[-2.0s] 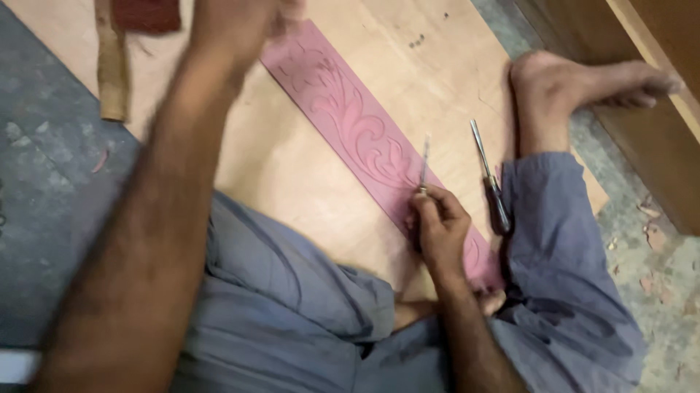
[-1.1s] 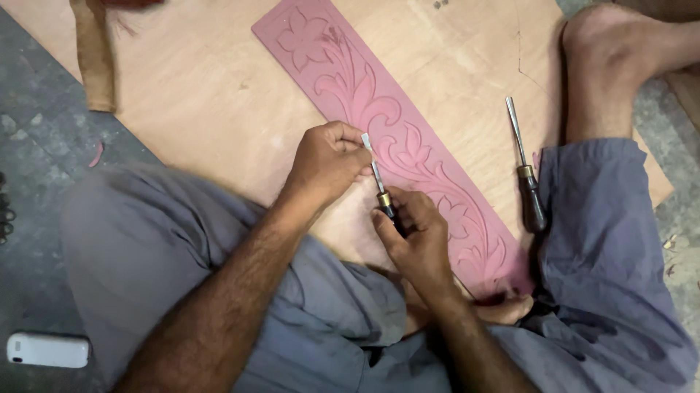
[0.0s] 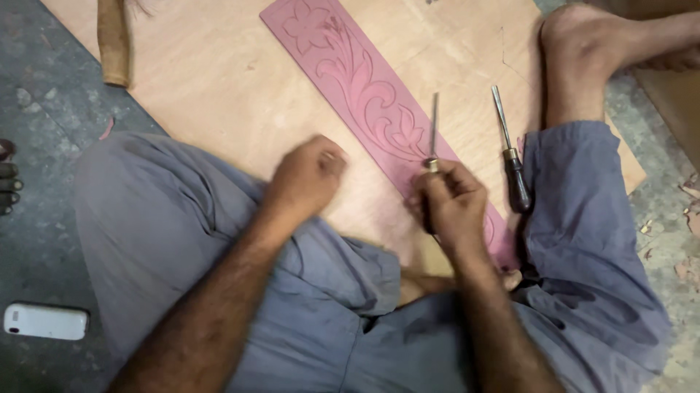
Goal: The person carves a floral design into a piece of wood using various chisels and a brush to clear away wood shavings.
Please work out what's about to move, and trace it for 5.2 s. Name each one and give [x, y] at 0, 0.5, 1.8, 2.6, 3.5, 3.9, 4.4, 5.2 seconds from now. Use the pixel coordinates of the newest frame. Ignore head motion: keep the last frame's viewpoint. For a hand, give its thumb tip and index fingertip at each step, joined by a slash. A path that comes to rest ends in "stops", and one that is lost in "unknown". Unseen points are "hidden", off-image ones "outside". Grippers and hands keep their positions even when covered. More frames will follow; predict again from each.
flat chisel with black handle and brass ferrule: [432, 165] [498, 136] [517, 133] [459, 136] [502, 162] [516, 140] [473, 66] [419, 183]
narrow gouge with black handle and brass ferrule: [510, 154] [510, 154] [510, 154] [510, 154] [510, 154] [504, 131] [484, 57] [440, 182]
left hand: [339, 153]/[339, 154] [382, 180]/[377, 182] [396, 211]/[405, 173] [396, 213]/[401, 176] [419, 222]/[416, 221] [429, 239]/[420, 222] [399, 195]/[393, 173] [418, 213]/[426, 188]
right hand: [427, 171]/[422, 165] [506, 147]/[494, 140] [510, 144]/[501, 138] [460, 150]/[452, 146] [499, 172]/[506, 164] [506, 139]/[511, 128] [470, 61]/[476, 48] [413, 184]/[419, 173]

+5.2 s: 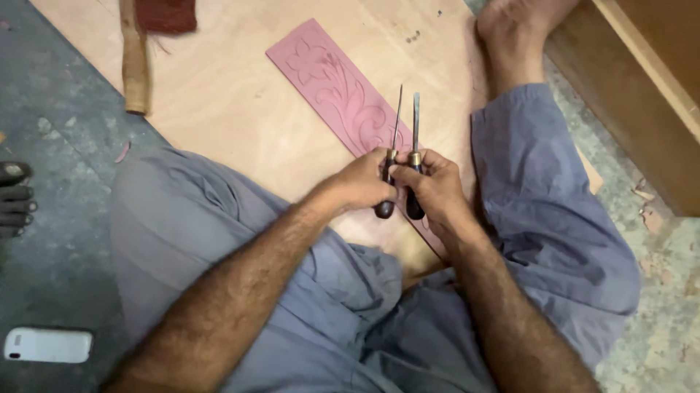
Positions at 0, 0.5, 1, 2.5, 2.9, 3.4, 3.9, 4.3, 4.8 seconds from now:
flat chisel with black handle and brass ferrule: [392, 156] [262, 27] outside stops
narrow gouge with black handle and brass ferrule: [415, 159] [444, 155] [427, 117] [400, 107] [400, 113] [402, 109] [399, 114] [398, 111] [421, 98]
left hand: [402, 196]/[408, 174] [261, 65]/[249, 34] [309, 67]/[292, 36] [374, 113]/[373, 120] [377, 122]/[374, 130] [375, 116]/[372, 122] [374, 118]/[371, 126] [373, 113]/[369, 120] [369, 103]/[364, 81]
right hand: [395, 170]/[399, 159] [414, 162]/[414, 166] [408, 149]/[402, 151] [381, 150]/[380, 131] [381, 158]/[382, 141] [381, 146]/[383, 129] [377, 153]/[378, 136] [376, 146]/[376, 130] [399, 145]/[398, 129]

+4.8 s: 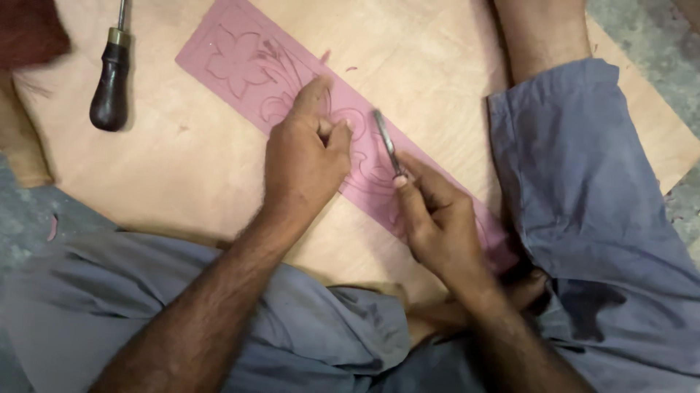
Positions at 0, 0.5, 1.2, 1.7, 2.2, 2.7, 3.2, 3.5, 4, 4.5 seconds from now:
narrow gouge with black handle and brass ferrule: [399, 175] [379, 185] [374, 176] [377, 178] [378, 172] [374, 161] [374, 172] [377, 166] [380, 166] [370, 164]
left hand: [345, 128]/[332, 96] [369, 152]/[366, 163] [364, 145]/[363, 158] [367, 146]/[363, 163] [365, 144]/[364, 159] [352, 133]/[354, 149] [361, 140]/[359, 157] [359, 138]/[359, 154] [360, 138]/[361, 153] [348, 134]/[350, 151]
right hand: [398, 180]/[393, 153] [376, 195]/[373, 166] [370, 185]/[366, 160] [375, 189]/[371, 162] [378, 184]/[373, 159] [370, 169]/[361, 143] [373, 182]/[367, 158] [378, 178]/[370, 153] [380, 175]/[367, 148] [362, 167]/[349, 144]

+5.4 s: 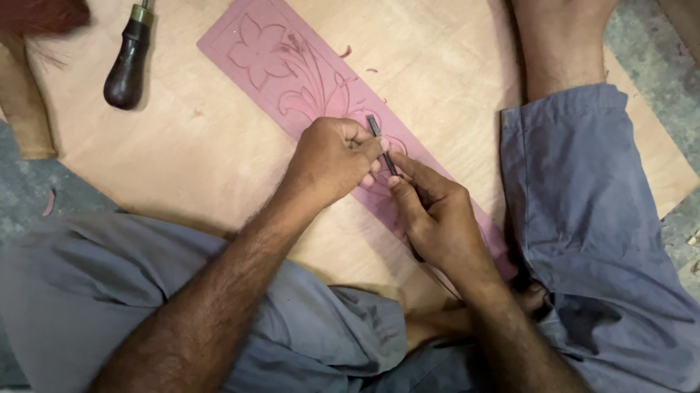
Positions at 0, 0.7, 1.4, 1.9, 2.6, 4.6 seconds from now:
narrow gouge with black handle and brass ferrule: [395, 176] [383, 178] [375, 177] [368, 177] [426, 161] [305, 99]
left hand: [384, 143]/[378, 158] [373, 137]/[369, 155] [366, 135]/[363, 154] [364, 135]/[359, 153] [365, 156]/[363, 118] [341, 102]/[333, 104]
right hand: [392, 186]/[386, 157] [377, 182]/[372, 156] [370, 175]/[370, 147] [360, 178]/[366, 148] [421, 151]/[426, 122] unknown

